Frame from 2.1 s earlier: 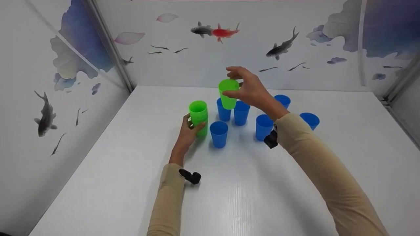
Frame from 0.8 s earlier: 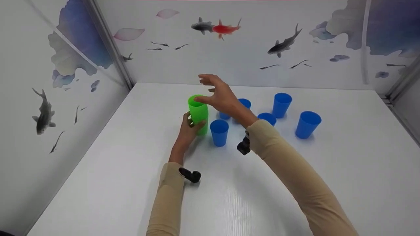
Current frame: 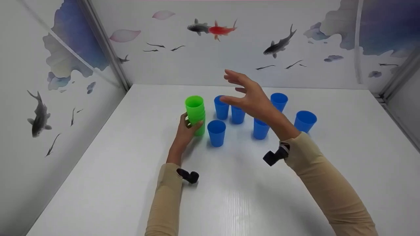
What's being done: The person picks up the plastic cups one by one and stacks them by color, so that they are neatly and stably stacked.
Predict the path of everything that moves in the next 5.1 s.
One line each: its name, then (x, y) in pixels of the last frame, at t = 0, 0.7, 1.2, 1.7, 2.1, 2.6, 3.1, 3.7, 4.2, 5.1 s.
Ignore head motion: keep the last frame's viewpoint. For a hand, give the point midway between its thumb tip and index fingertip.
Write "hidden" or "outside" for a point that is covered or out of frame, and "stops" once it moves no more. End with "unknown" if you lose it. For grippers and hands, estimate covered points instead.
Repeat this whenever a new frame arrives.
right hand: (225, 86) (280, 94) (309, 93) (314, 104) (311, 111) (307, 115) unknown

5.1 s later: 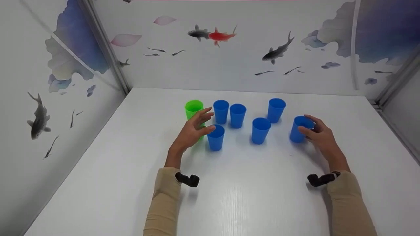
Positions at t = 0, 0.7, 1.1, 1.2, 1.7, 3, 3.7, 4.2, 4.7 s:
blue plastic cup: (215, 138) (215, 138) (215, 137) (215, 137) (215, 137) (242, 126) (249, 110) (265, 105) (284, 106)
left hand: (216, 118) (221, 125) (222, 128) (222, 129) (221, 131) (249, 118) (256, 102) (271, 97) (290, 99)

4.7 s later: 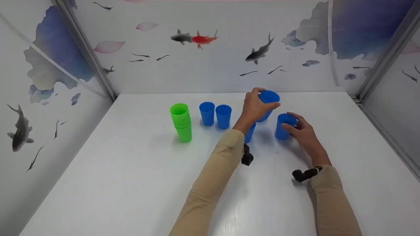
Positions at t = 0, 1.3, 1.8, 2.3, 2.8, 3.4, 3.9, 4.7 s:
blue plastic cup: (268, 105) (287, 123) stops
left hand: (272, 97) (289, 105) (272, 94) (243, 87) (217, 89) (210, 101) (207, 108) (210, 110)

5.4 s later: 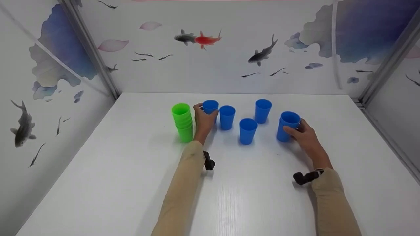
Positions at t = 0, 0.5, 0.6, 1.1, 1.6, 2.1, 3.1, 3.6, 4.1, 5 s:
blue plastic cup: (210, 111) (211, 103) (212, 101) (224, 94) (247, 89) (271, 90) (292, 105) (290, 108) (291, 117) (290, 120)
left hand: (212, 108) (213, 100) (214, 97) (227, 90) (249, 86) (273, 85) (293, 100) (292, 103) (291, 107) (249, 97)

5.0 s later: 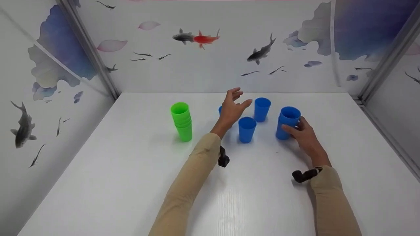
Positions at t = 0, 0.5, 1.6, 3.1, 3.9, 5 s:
blue plastic cup: (222, 113) (222, 113) (227, 117) (237, 106) (255, 100) (293, 103)
left hand: (248, 95) (234, 97) (228, 111) (240, 100) (258, 95) (295, 97)

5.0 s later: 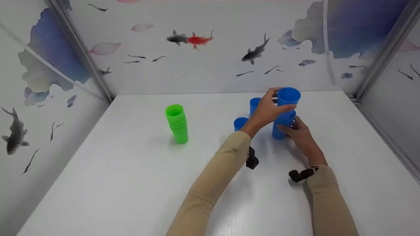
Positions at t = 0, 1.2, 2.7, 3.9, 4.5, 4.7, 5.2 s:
blue plastic cup: (287, 102) (285, 114) stops
blue plastic cup: (240, 125) (240, 125) (243, 130) (248, 114) (264, 94) (270, 90) (291, 93)
left hand: (290, 97) (256, 103) (245, 124) (251, 110) (267, 90) (273, 87) (292, 90)

